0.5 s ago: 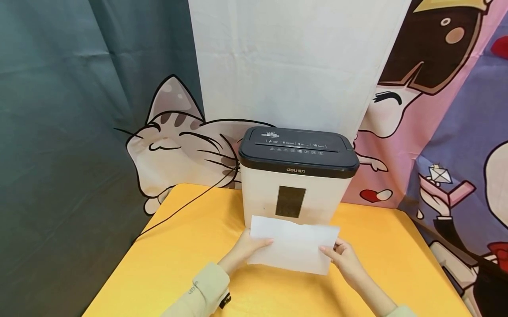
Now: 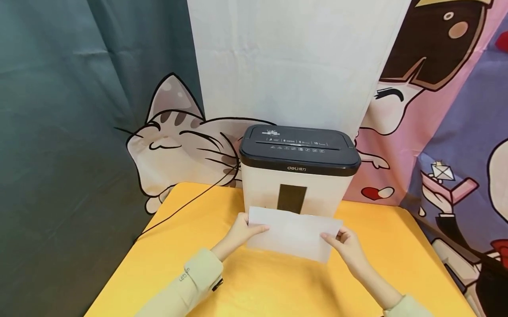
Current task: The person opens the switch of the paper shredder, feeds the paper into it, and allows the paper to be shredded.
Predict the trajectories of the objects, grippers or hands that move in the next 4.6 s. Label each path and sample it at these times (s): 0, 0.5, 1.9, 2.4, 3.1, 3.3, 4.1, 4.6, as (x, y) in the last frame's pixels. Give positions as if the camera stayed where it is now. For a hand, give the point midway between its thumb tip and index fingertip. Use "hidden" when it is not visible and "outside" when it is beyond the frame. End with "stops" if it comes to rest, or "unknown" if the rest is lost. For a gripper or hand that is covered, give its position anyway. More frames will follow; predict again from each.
white paper sheet: (293, 234) (295, 216) (303, 127) (305, 120) (303, 124) (303, 127) (302, 134) hidden
left hand: (268, 226) (265, 211) (268, 124) (265, 116) (269, 124) (269, 127) (269, 134) unknown
right hand: (321, 234) (328, 214) (343, 127) (345, 118) (340, 124) (338, 127) (337, 137) unknown

